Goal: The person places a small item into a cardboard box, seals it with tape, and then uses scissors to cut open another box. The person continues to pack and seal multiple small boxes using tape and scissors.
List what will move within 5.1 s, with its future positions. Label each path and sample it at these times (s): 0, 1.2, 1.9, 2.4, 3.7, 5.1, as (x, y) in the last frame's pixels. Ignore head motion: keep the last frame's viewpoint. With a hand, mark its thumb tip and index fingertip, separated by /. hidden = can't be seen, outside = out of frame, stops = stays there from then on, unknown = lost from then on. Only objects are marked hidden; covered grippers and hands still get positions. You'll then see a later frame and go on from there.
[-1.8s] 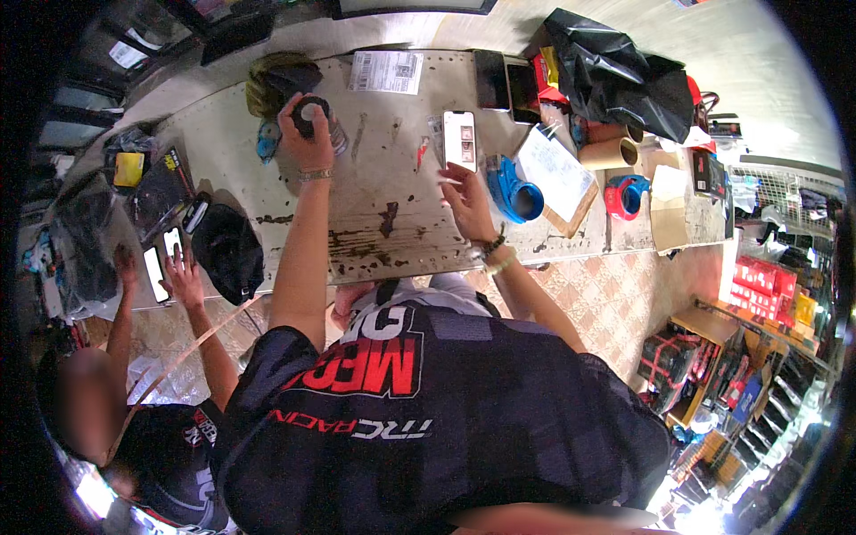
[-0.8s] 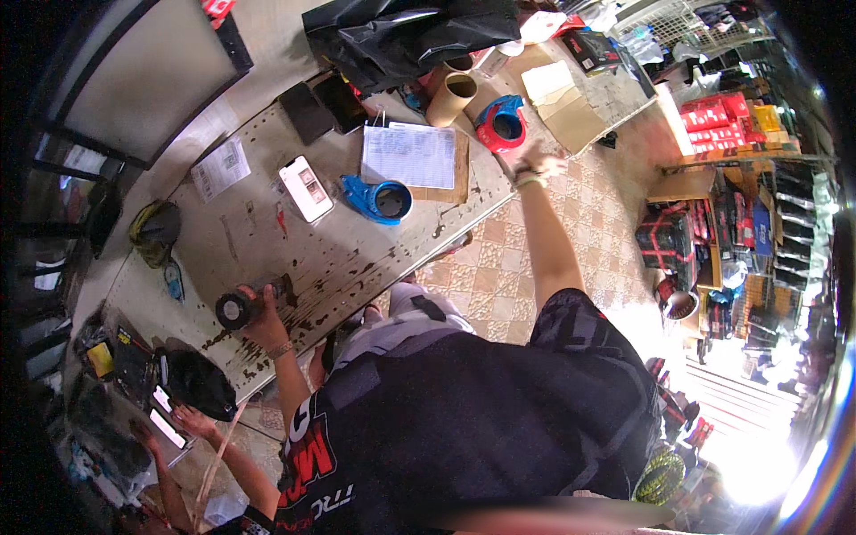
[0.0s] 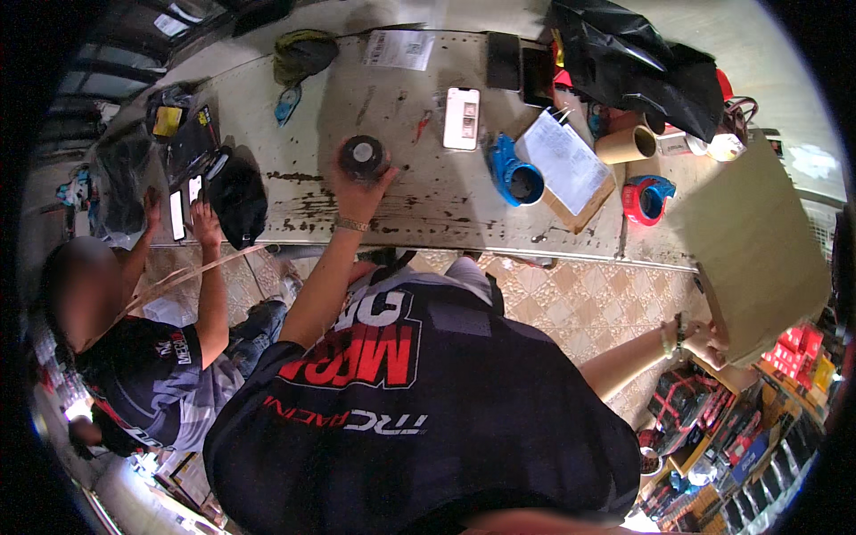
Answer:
black spray can: (362, 158) (353, 172) (367, 193) (354, 178) (401, 200) (338, 170)
brown cardboard sheet: (752, 254) (359, 159) (362, 169) (365, 152) (379, 176) (411, 167)
left hand: (391, 170)/(346, 141) (333, 220)/(313, 190) (339, 234)/(332, 206) (340, 200)/(335, 174) (381, 223)/(389, 183) (355, 190)/(328, 184)
right hand: (727, 337)/(733, 343) (380, 192)/(375, 155) (394, 206)/(383, 166) (367, 203)/(372, 169) (401, 256)/(389, 235) (434, 146)/(453, 106)

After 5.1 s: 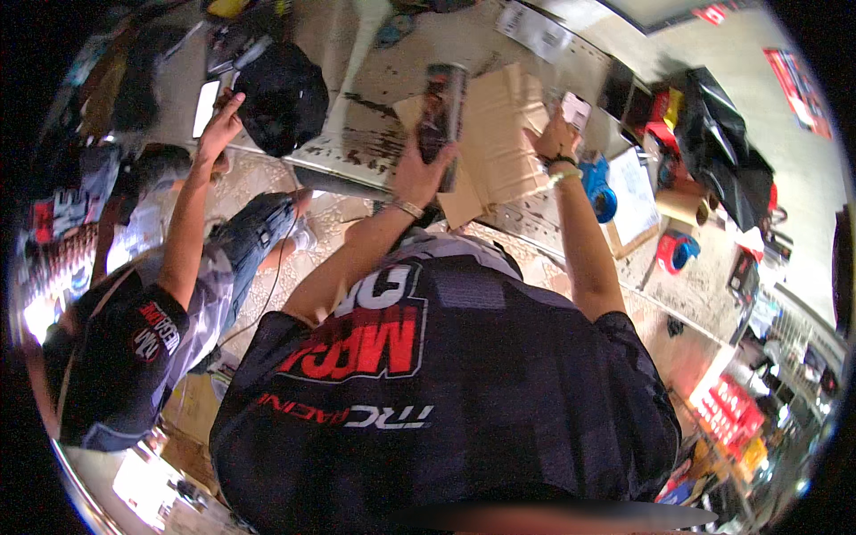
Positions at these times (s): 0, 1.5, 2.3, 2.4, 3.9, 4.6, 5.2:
black spray can: (440, 120) (468, 159) hidden hidden hidden hidden hidden
brown cardboard sheet: (488, 140) (447, 120) (444, 115) (444, 115) (448, 126) (468, 159) (473, 165)
left hand: (457, 149)/(416, 129) (451, 169)/(465, 140) (443, 169)/(439, 131) (444, 168)/(441, 129) (437, 173)/(433, 129) (448, 192)/(448, 164) (455, 198)/(454, 174)
right hand: (521, 132)/(553, 104) (457, 186)/(464, 172) (448, 136)/(449, 117) (451, 138)/(453, 119) (462, 174)/(469, 132) (467, 201)/(479, 159) (583, 199)/(602, 202)

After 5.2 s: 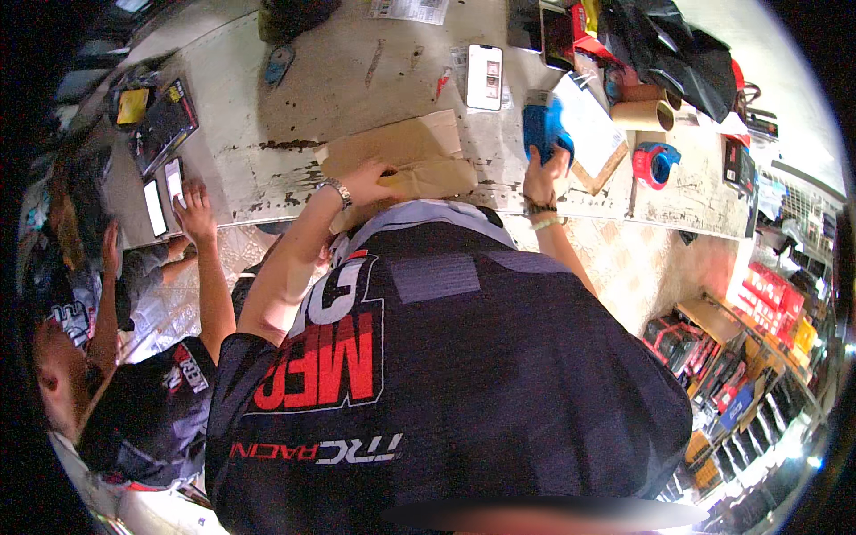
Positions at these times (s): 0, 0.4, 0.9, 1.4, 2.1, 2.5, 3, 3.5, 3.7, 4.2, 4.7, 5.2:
blue tape dispenser: (546, 134) (507, 100) (413, 87) (397, 145) (383, 186) (318, 131) (292, 108) (297, 125) stops
strip of clear tape: hidden hidden hidden hidden hidden hidden (393, 121) (372, 149) (406, 155) (407, 177) (410, 202) (413, 208)
left hand: (400, 198)/(394, 172) (404, 203)/(396, 176) (388, 139)/(356, 97) (390, 176)/(338, 97) (374, 209)/(367, 134) (318, 142)/(307, 97) (319, 101)/(289, 80) (330, 84)/(443, 106) (346, 101)/(440, 168) (390, 155)/(402, 157) (342, 211)/(334, 200) (358, 219)/(344, 214)
right hand: (532, 148)/(553, 142) (500, 132)/(513, 120) (430, 126)/(425, 104) (440, 82)/(418, 72) (447, 99)/(442, 101) (500, 29)/(493, 24) (395, 94)/(388, 94) (466, 81)/(423, 107) (474, 121)/(441, 145) (462, 222)/(456, 197) (484, 175)/(490, 166) (466, 187)/(473, 176)

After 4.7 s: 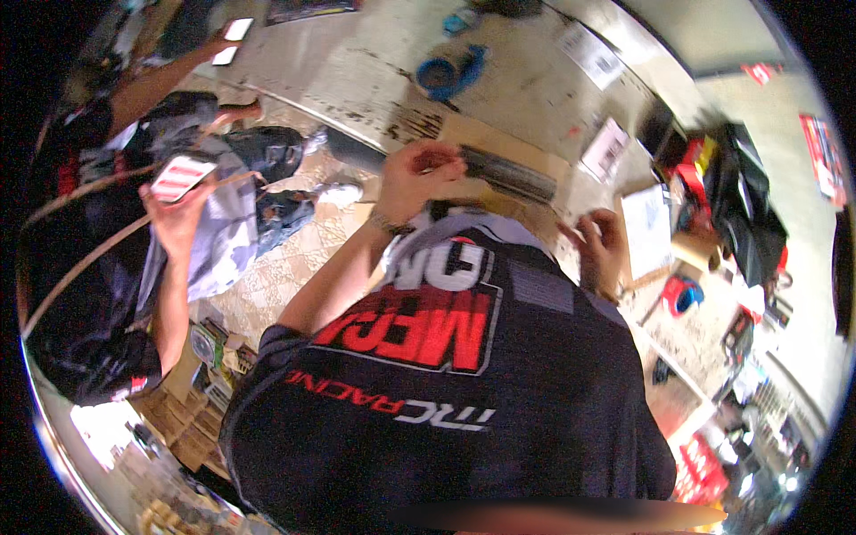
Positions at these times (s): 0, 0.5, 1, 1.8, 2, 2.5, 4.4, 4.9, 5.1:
black spray can: (506, 174) (506, 174) (506, 174) (502, 180) (504, 179) (496, 205) hidden hidden hidden
brown cardboard sheet: (498, 174) (498, 174) (498, 174) (498, 174) (498, 174) (500, 176) (497, 196) (494, 198) (498, 175)
strip of clear tape: (515, 201) (499, 209) (498, 201) (482, 208) hidden hidden hidden hidden hidden
left hand: (456, 168)/(453, 155) (450, 187)/(440, 174) (452, 174)/(440, 154) (445, 187)/(447, 180) (457, 167)/(461, 163) (476, 212)/(498, 190) (470, 211)/(492, 186) (454, 222)/(484, 182) (460, 203)/(481, 162)
right hand: (582, 218)/(588, 215) (548, 221)/(558, 216) (545, 211)/(566, 207) (530, 211)/(541, 185) (533, 221)/(543, 189) (510, 236)/(516, 228) (479, 233)/(495, 202) (489, 243)/(516, 213) (497, 220)/(523, 187)

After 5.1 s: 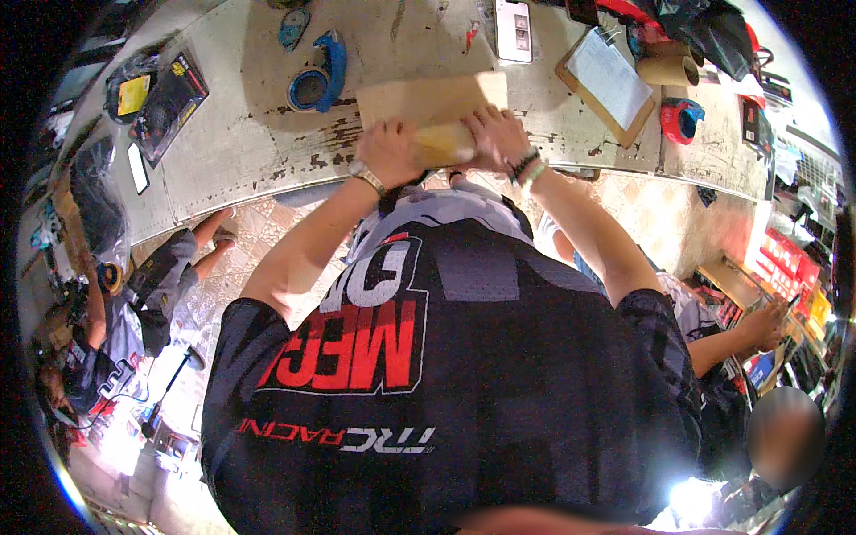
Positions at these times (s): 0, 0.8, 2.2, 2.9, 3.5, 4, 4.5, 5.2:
brown cardboard sheet: (436, 120) (421, 102) (420, 107) (434, 108) (414, 98) (411, 98) (408, 109) (399, 88)
blue tape dispenser: (317, 80) (317, 80) (317, 80) (317, 80) (326, 80) outside (414, 78) (469, 136)
left hand: (420, 170)/(410, 122) (416, 146)/(397, 102) (402, 128)/(398, 99) (429, 129)/(426, 84) (407, 131)/(402, 111) (410, 125)/(407, 91) (409, 121)/(401, 96) (392, 103)/(377, 78)
right hand: (464, 161)/(465, 116) (431, 143)/(429, 94) (430, 115)/(430, 81) (457, 118)/(454, 85) (323, 87)/(350, 73) outside (384, 77)/(412, 44) (467, 148)/(475, 118)

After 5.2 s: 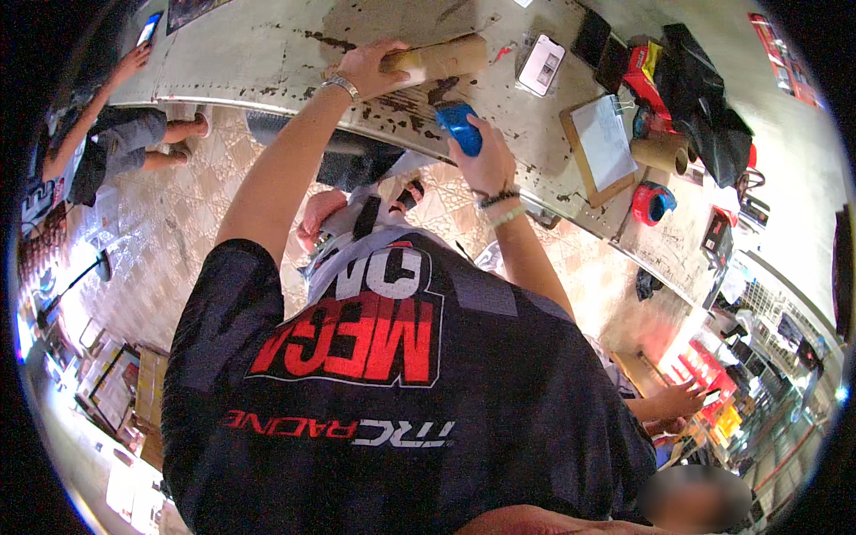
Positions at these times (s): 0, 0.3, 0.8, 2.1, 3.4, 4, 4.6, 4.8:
blue tape dispenser: (460, 130) (446, 86) (506, 129) (453, 104) (432, 110) (418, 65) (417, 79) (483, 138)
left hand: (405, 76)/(403, 48) (400, 58)/(396, 35) (418, 92)/(438, 47) (391, 105)/(380, 61) (406, 77)/(414, 73) (382, 55)/(394, 27) (397, 112)/(396, 57) (392, 101)/(389, 47)
right hand: (452, 141)/(472, 117) (434, 100)/(455, 77) (496, 130)/(520, 115) (463, 76)/(466, 80) (451, 163)/(466, 107) (423, 93)/(436, 58) (422, 99)/(439, 68) (479, 147)/(496, 121)

